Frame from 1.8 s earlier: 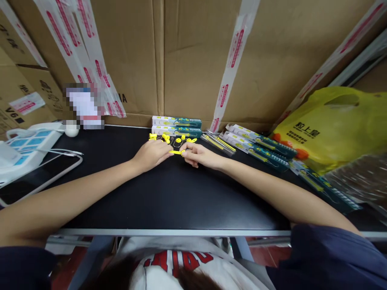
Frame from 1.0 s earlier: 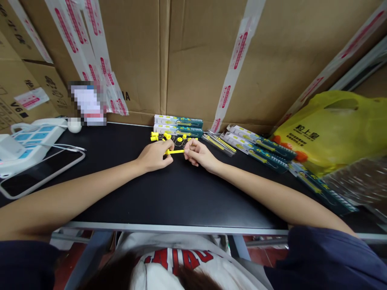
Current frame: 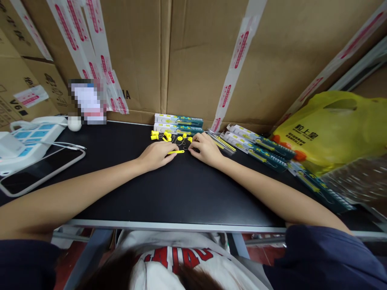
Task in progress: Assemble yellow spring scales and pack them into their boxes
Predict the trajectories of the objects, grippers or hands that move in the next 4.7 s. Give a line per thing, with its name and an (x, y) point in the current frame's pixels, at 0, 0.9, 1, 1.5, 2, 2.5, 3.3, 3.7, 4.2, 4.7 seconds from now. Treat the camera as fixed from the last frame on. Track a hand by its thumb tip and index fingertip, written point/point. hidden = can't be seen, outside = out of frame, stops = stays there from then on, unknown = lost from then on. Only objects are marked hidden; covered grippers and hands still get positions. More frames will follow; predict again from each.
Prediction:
small metal hook: (186, 147) (185, 154) (185, 154) (195, 161) hidden hidden hidden (184, 154) stops
right hand: (190, 149)/(190, 150) (189, 156)/(185, 155) (191, 157)/(185, 156) (200, 163)/(197, 161) (189, 164)/(192, 162) (186, 169)/(188, 167) (187, 147)/(190, 147) (185, 149)/(186, 147) (182, 153)/(188, 152) (181, 156)/(189, 154)

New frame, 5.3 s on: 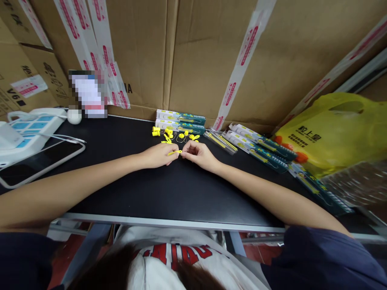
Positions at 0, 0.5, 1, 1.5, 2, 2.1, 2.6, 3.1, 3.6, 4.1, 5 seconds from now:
left hand: (178, 154)/(174, 160) (176, 156)/(173, 157) (177, 154)/(173, 155) (177, 148)/(177, 153) (177, 152)/(174, 156) stops

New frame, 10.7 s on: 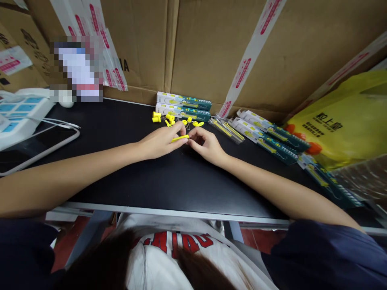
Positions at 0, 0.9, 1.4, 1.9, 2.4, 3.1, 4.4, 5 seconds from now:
yellow scale rod with spring: (180, 138) (180, 120) (176, 120) (171, 118) (177, 137) (177, 141) hidden hidden
small metal hook: (188, 140) (191, 140) (187, 146) hidden hidden (148, 136) (147, 135) (146, 133)
yellow round end cap: hidden (172, 117) (185, 136) hidden hidden hidden hidden hidden
short yellow plastic stem: hidden hidden hidden (201, 124) (200, 125) hidden (187, 141) (185, 141)
left hand: (186, 140)/(184, 137) (182, 123)/(175, 97) (175, 106)/(177, 109) (178, 119)/(182, 120) (190, 137)/(191, 139) (184, 142)/(183, 145) (181, 137)/(179, 140) (180, 137)/(178, 139)
right hand: (187, 142)/(189, 142) (192, 127)/(189, 137) (193, 129)/(190, 145) (206, 122)/(203, 122) (202, 128)/(198, 125) (205, 124)/(206, 127) (182, 145)/(190, 141) (179, 151)/(188, 142)

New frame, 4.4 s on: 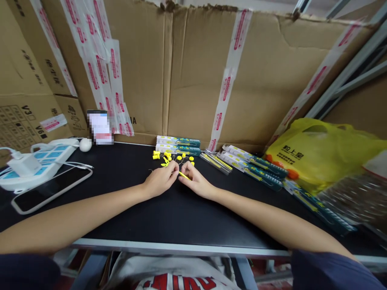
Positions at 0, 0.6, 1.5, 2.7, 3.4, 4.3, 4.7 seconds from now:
right hand: (178, 178)/(185, 175) (176, 183)/(184, 176) (176, 181)/(182, 175) (184, 168)/(181, 180) (182, 172)/(182, 179) (181, 172)/(181, 180) (179, 174)/(182, 180)

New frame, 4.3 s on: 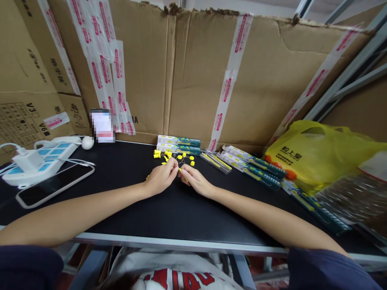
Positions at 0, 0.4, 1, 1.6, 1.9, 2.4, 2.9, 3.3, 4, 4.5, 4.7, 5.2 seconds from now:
yellow round end cap: (148, 177) (148, 177) (148, 178) (149, 178) (148, 179) hidden hidden hidden hidden hidden hidden (155, 190)
left hand: (177, 168)/(176, 170) (177, 169)/(176, 171) (179, 169)/(178, 172) (179, 169)/(176, 171) (178, 169)/(177, 171) (179, 168)/(177, 170) (180, 165)/(178, 168) (181, 165)/(178, 167) (182, 166)/(179, 169) (182, 165)/(179, 168) stops

